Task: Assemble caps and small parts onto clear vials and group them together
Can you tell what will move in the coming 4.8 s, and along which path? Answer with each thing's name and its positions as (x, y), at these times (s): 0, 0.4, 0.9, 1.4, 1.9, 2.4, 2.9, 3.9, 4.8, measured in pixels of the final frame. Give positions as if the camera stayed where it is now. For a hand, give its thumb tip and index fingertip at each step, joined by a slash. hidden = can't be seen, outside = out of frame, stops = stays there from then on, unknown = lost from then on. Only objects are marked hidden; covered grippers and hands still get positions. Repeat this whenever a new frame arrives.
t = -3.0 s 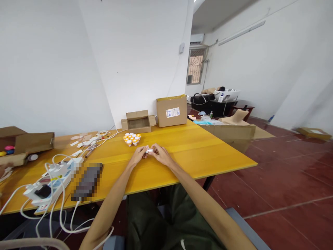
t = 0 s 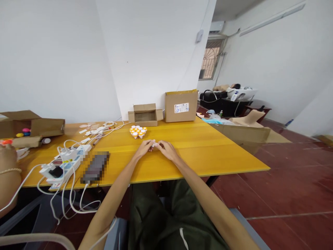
clear vial with teal cap: (155, 144) (155, 145) (155, 146) (156, 145) (151, 135) (146, 128) stops
bunch of vials with orange and white caps: (138, 131) (138, 131) (138, 131) (138, 131) (138, 131) (138, 131) (138, 130) (143, 132) (151, 133)
clear vial with orange cap: hidden hidden hidden hidden hidden hidden (141, 136) (146, 139) (155, 140)
left hand: (156, 140)/(154, 148) (156, 141)/(154, 148) (156, 141)/(154, 148) (158, 142)/(154, 145) (148, 138)/(147, 138) (139, 136)/(131, 130) (137, 129)/(132, 124) (143, 132)/(143, 131) (150, 135)/(151, 130)
right hand: (154, 146)/(157, 148) (154, 146)/(157, 148) (154, 147)/(156, 147) (154, 149)/(153, 146) (150, 140)/(148, 137) (141, 136)/(145, 126) (139, 130)/(141, 125) (142, 131)/(142, 132) (154, 141)/(151, 139)

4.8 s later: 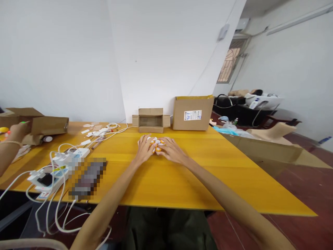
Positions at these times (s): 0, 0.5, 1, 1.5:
clear vial with orange cap: (158, 150) (157, 157) (158, 157) (160, 160)
left hand: (154, 144)/(155, 139) (157, 160)/(159, 151) (157, 159)/(158, 155) (161, 163)/(161, 160)
right hand: (157, 152)/(155, 148) (157, 159)/(155, 156) (157, 158)/(156, 155) (159, 161)/(159, 159)

